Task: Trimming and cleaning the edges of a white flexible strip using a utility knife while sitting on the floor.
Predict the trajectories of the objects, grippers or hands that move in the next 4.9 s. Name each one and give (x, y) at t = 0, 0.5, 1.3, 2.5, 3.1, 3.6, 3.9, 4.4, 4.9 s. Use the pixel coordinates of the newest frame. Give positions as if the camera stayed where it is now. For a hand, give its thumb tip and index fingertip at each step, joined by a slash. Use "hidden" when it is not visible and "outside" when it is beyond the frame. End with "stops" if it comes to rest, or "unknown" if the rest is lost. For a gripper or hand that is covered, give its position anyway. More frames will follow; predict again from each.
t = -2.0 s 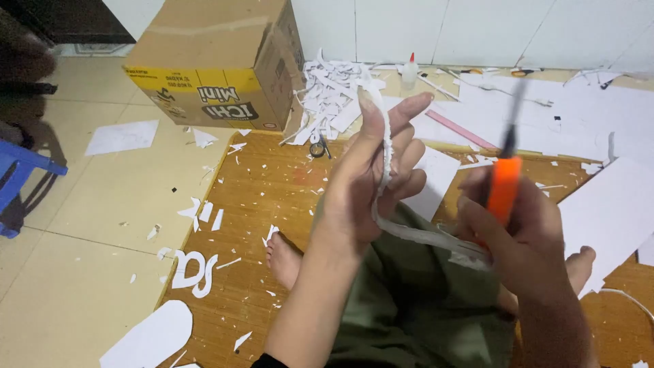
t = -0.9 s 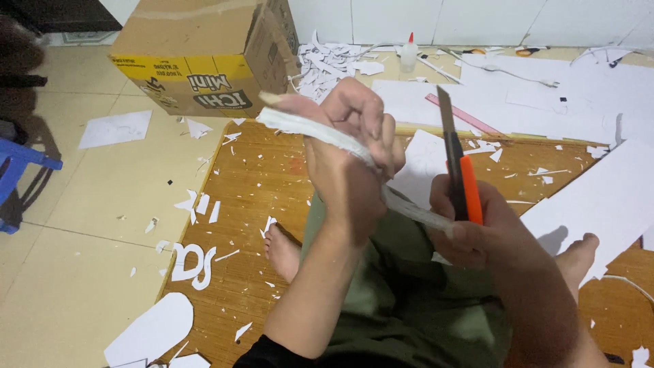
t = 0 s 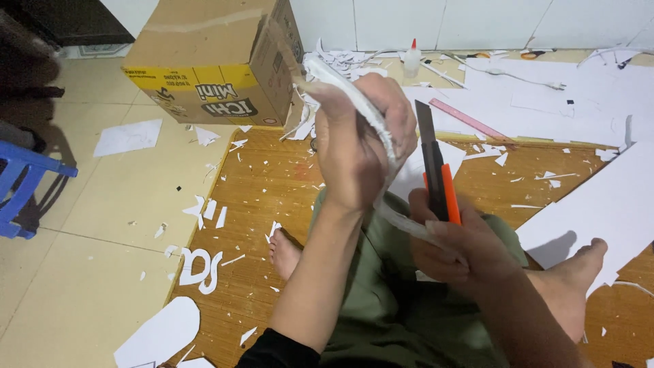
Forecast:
white flexible strip: (380, 202) (363, 232) (342, 239) (343, 233) (349, 229) (352, 223) (350, 220) (347, 223) (354, 229)
orange and black utility knife: (438, 184) (511, 187) (431, 169) (414, 164) (406, 168) (409, 164) (417, 168) stops
left hand: (320, 91)/(395, 139) (348, 77)/(388, 126) (363, 90)/(374, 122) (365, 89)/(380, 102) (377, 84)/(393, 73) (386, 67)/(407, 64) (388, 63)/(413, 31) (369, 66)/(392, 65) (376, 71)/(400, 74)
right hand: (438, 230)/(440, 227) (503, 198)/(466, 205) (440, 174)/(444, 209) (420, 177)/(429, 196) (412, 172)/(434, 218) (415, 169)/(435, 220) (423, 168)/(437, 219) (420, 172)/(425, 214) (424, 170)/(427, 218)

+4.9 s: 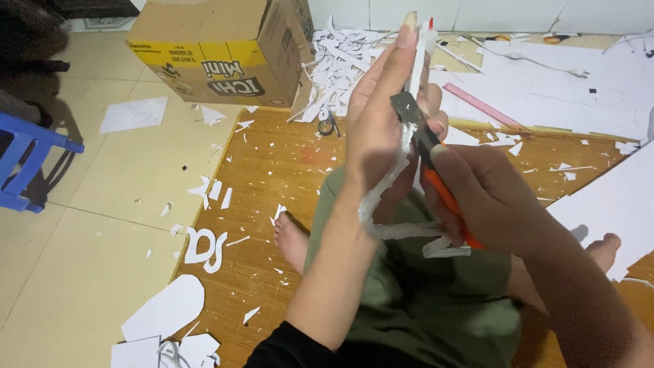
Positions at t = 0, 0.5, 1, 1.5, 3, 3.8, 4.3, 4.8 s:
white flexible strip: (366, 217) (349, 196) (342, 199) (339, 195) (358, 174) (386, 177) (395, 163) (387, 180)
orange and black utility knife: (431, 155) (414, 173) (431, 142) (426, 152) (426, 154) (449, 155) (479, 166) (465, 145)
left hand: (400, 43)/(425, 46) (399, 31)/(423, 63) (409, 46)/(415, 65) (400, 52)/(395, 91) (421, 44)/(429, 76) (439, 27)/(459, 30) (418, 16)/(438, 16) (394, 21)/(419, 36)
right hand: (443, 157)/(443, 208) (425, 176)/(431, 222) (436, 161)/(452, 204) (428, 166)/(450, 209) (423, 168)/(445, 211) (454, 174)/(467, 208) (453, 212)/(464, 190) (450, 166)/(458, 156)

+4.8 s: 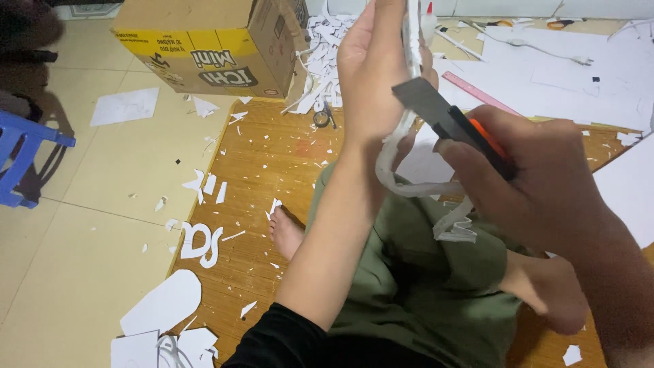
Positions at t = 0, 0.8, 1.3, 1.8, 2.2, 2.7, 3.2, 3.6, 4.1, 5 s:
white flexible strip: (384, 172) (348, 208) (344, 217) (353, 222) (359, 224) (355, 217) (360, 218) (362, 217) (361, 212) (360, 203)
orange and black utility knife: (466, 134) (485, 97) (484, 87) (473, 92) (469, 104) (462, 123) (505, 76) (487, 87) (487, 84) (493, 81)
left hand: outside/(417, 16) (406, 28)/(450, 32) (410, 50)/(466, 38) (416, 37)/(445, 36) (421, 27)/(434, 55) (431, 28)/(449, 59) (479, 75)/(484, 47) (423, 42)/(460, 41) (450, 81)/(475, 52) (478, 87)/(487, 57)
right hand: (450, 156)/(458, 145) (474, 123)/(490, 164) (474, 113)/(478, 137) (463, 118)/(459, 126) (459, 130)/(457, 150) (462, 147)/(476, 182) (489, 102)/(502, 147) (472, 112)/(490, 159) (477, 104)/(490, 143) (480, 108)/(499, 146)

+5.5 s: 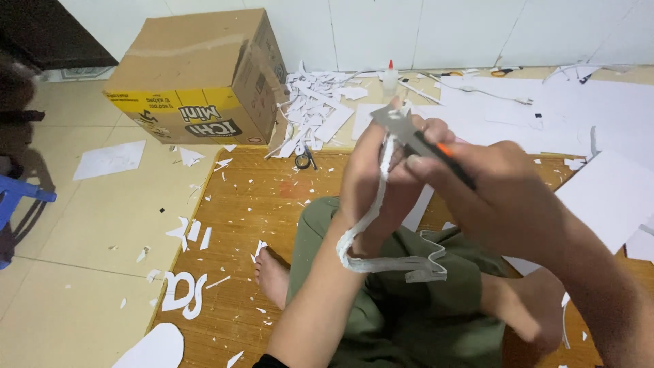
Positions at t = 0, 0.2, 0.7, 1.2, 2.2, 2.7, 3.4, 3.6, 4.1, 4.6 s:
white flexible strip: (343, 248) (345, 248) (341, 245) (333, 243) (340, 258) (330, 252) (331, 252) (335, 251) (350, 253) (373, 251)
orange and black utility knife: (429, 150) (424, 153) (421, 168) (418, 166) (427, 161) (432, 145) (430, 149) (431, 149) (455, 139) (437, 167)
left hand: (393, 111)/(415, 143) (389, 108)/(401, 145) (397, 102)/(401, 138) (391, 103)/(398, 125) (379, 115)/(398, 133) (382, 121)/(416, 139) (388, 138)/(386, 157) (391, 132)/(401, 142) (365, 114)/(399, 140) (370, 113)/(392, 148)
right hand: (423, 170)/(416, 190) (419, 172)/(415, 194) (418, 188)/(441, 214) (416, 185)/(427, 211) (420, 180)/(423, 193) (423, 162)/(438, 185) (420, 166)/(426, 141) (422, 165)/(432, 144) (433, 170)/(439, 187) (408, 206)/(403, 189)

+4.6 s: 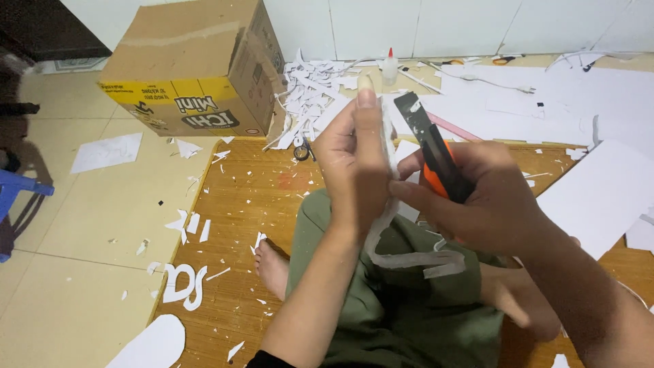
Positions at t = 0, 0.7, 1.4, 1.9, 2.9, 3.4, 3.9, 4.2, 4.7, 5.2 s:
white flexible strip: (371, 243) (372, 234) (361, 232) (352, 249) (324, 261) (364, 238) (380, 188) (408, 131) (399, 144) (397, 163)
orange and black utility knife: (437, 155) (429, 158) (417, 190) (436, 159) (436, 140) (411, 180) (407, 168) (434, 56) (403, 93) (403, 110)
left hand: (366, 99)/(390, 137) (395, 126)/(405, 114) (356, 102)/(379, 98) (359, 106)/(393, 105) (373, 160)/(364, 180) (305, 121)/(343, 130) (252, 142)/(311, 146) (322, 140)/(345, 145) (388, 137)/(412, 153) (394, 159)/(419, 160)
right hand: (407, 196)/(403, 179) (403, 201)/(427, 199) (400, 225)/(411, 224) (431, 175)/(431, 193) (423, 154)/(450, 161) (412, 195)/(405, 213) (412, 183)/(404, 208) (405, 80)/(464, 73) (399, 111)/(433, 77) (394, 133)/(416, 99)

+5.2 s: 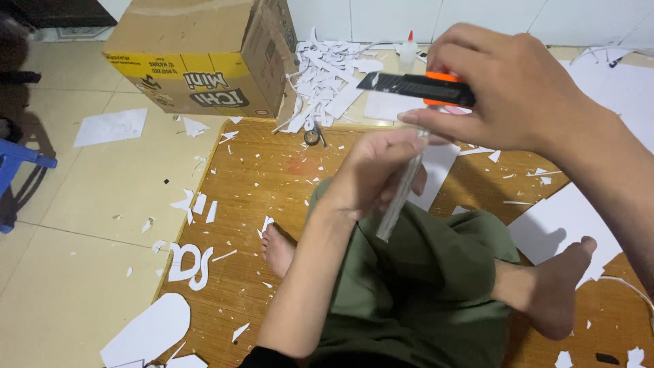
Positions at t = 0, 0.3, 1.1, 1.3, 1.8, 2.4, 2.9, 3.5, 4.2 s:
white flexible strip: (419, 145) (391, 102) (347, 82) (360, 71) (346, 110) (354, 112) (360, 120) (362, 108) (345, 120)
orange and black utility knife: (429, 89) (445, 138) (410, 158) (407, 177) (394, 189) (400, 164) (391, 175) (394, 151) (376, 161)
left hand: (416, 141)/(442, 143) (395, 122)/(411, 92) (334, 76)/(358, 107) (369, 77)/(392, 110) (327, 73)/(348, 71) (329, 68)/(359, 69) (338, 77)/(360, 86) (348, 68)/(364, 77) (328, 67)/(340, 81)
right hand: (418, 113)/(445, 78) (443, 152)/(461, 168) (411, 175)/(422, 198) (389, 216)/(417, 212) (369, 217)/(369, 218) (395, 179)/(423, 198) (385, 192)/(416, 212) (389, 168)/(418, 166) (379, 178)/(413, 186)

